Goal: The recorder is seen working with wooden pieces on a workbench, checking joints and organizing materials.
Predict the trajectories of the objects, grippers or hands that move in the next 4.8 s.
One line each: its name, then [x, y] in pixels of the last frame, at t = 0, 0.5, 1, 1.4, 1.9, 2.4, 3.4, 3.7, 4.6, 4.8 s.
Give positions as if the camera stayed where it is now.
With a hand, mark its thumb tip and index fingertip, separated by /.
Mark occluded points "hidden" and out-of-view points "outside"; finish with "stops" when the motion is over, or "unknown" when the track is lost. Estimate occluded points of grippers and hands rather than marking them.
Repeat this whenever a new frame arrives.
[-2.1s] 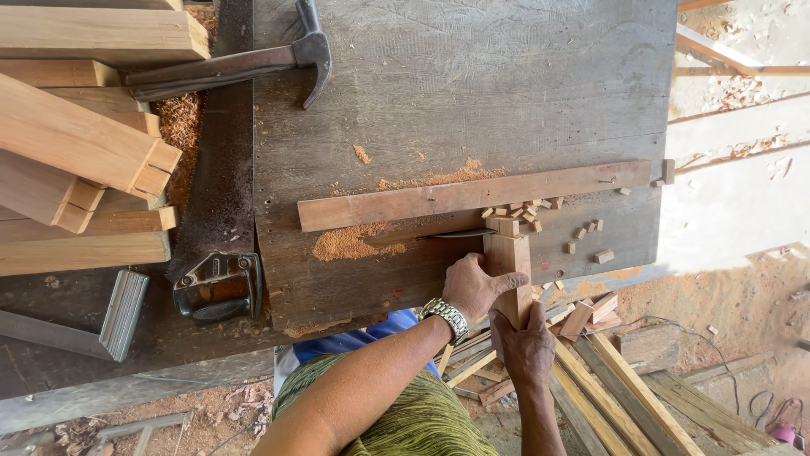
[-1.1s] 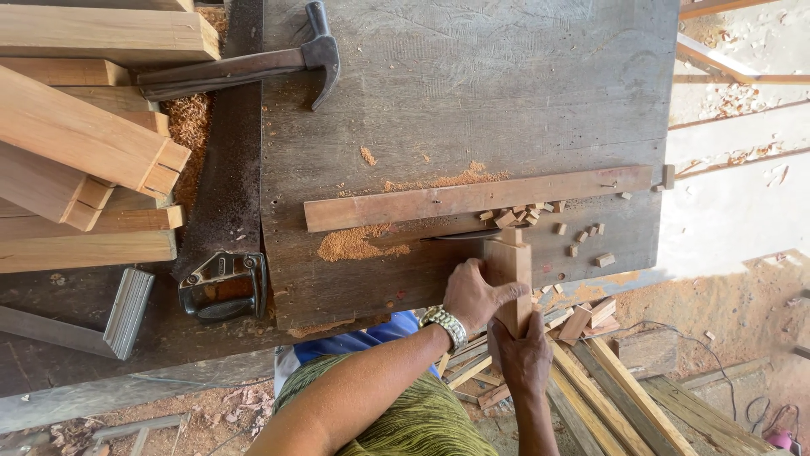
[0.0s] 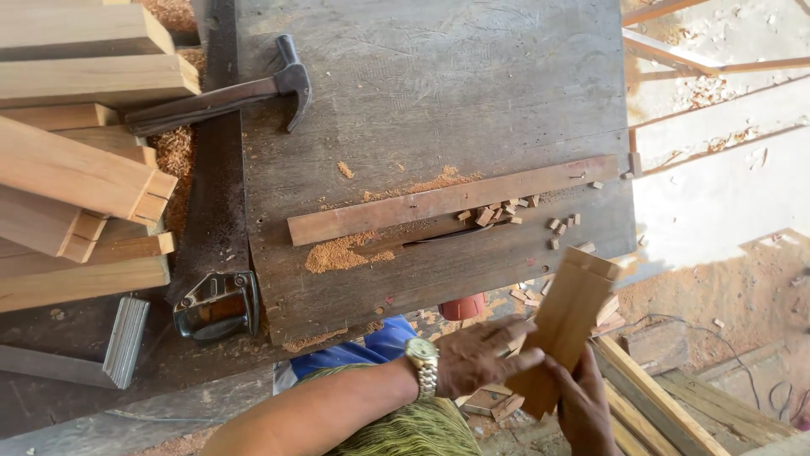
short wooden board with tenon ends: [564, 329] [520, 287] [573, 259] [547, 227] [611, 250] [557, 248] [601, 247] [592, 277] [508, 276] [509, 277]
left hand: [525, 367]/[537, 329] [539, 296]/[489, 268] [490, 357]/[480, 342] [471, 354]/[470, 345] [467, 353]/[466, 347] [466, 350]/[464, 344] [462, 352]/[461, 346] [461, 351]/[459, 344] [528, 283]/[474, 264] [531, 283]/[476, 264]
right hand: [553, 358]/[558, 333] [512, 321]/[529, 323] [586, 284]/[598, 281] [574, 250]/[579, 226] [620, 277]/[641, 280] [574, 275]/[587, 263] [616, 279]/[631, 275] [595, 301]/[613, 306] [508, 313]/[527, 306] [509, 315]/[528, 305]

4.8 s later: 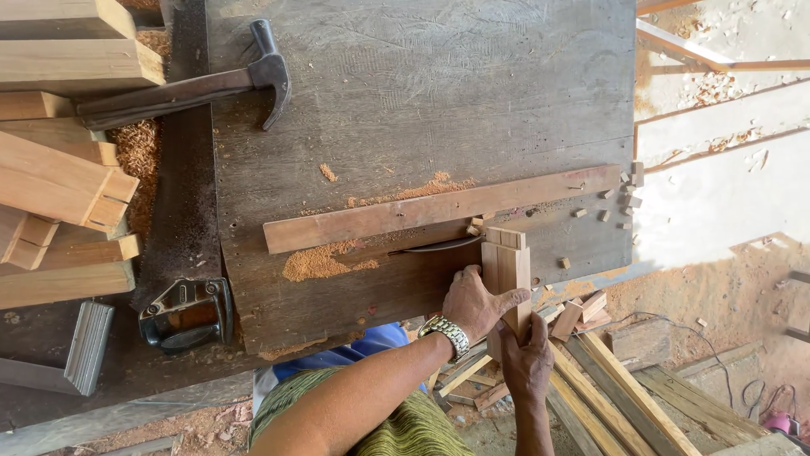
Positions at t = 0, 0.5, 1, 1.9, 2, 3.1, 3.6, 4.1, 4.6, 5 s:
left hand: [532, 299]/[475, 272] [528, 295]/[477, 276] [525, 294]/[475, 275] [522, 295]/[474, 278] [521, 296]/[474, 277] [519, 297]/[473, 283] [517, 299]/[472, 285] [516, 300]/[470, 284] stops
right hand: [505, 327]/[524, 317] [501, 323]/[524, 314] [500, 324]/[522, 313] [498, 325]/[519, 314] [499, 325]/[519, 313] [494, 325]/[513, 320] stops

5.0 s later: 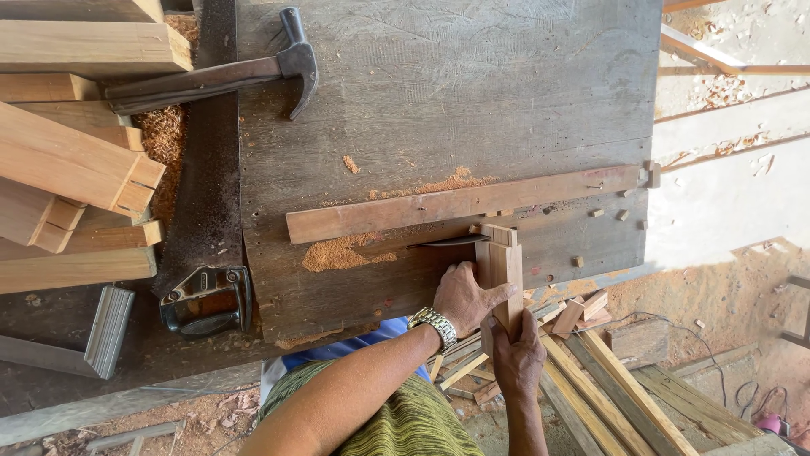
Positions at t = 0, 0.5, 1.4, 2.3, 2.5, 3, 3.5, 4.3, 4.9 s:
short wooden board with tenon ends: [500, 284] [498, 285] [498, 286] [533, 342] [522, 318] [526, 285] stops
left hand: [518, 294]/[474, 278] [516, 295]/[473, 280] [514, 295]/[471, 280] [554, 338]/[523, 298] [554, 317]/[504, 282] [555, 298]/[500, 271] [551, 294]/[498, 273] stops
right hand: [496, 323]/[512, 313] [495, 324]/[514, 313] [493, 323]/[514, 311] [553, 348]/[512, 339] [521, 338]/[526, 326] [506, 322]/[525, 314] stops

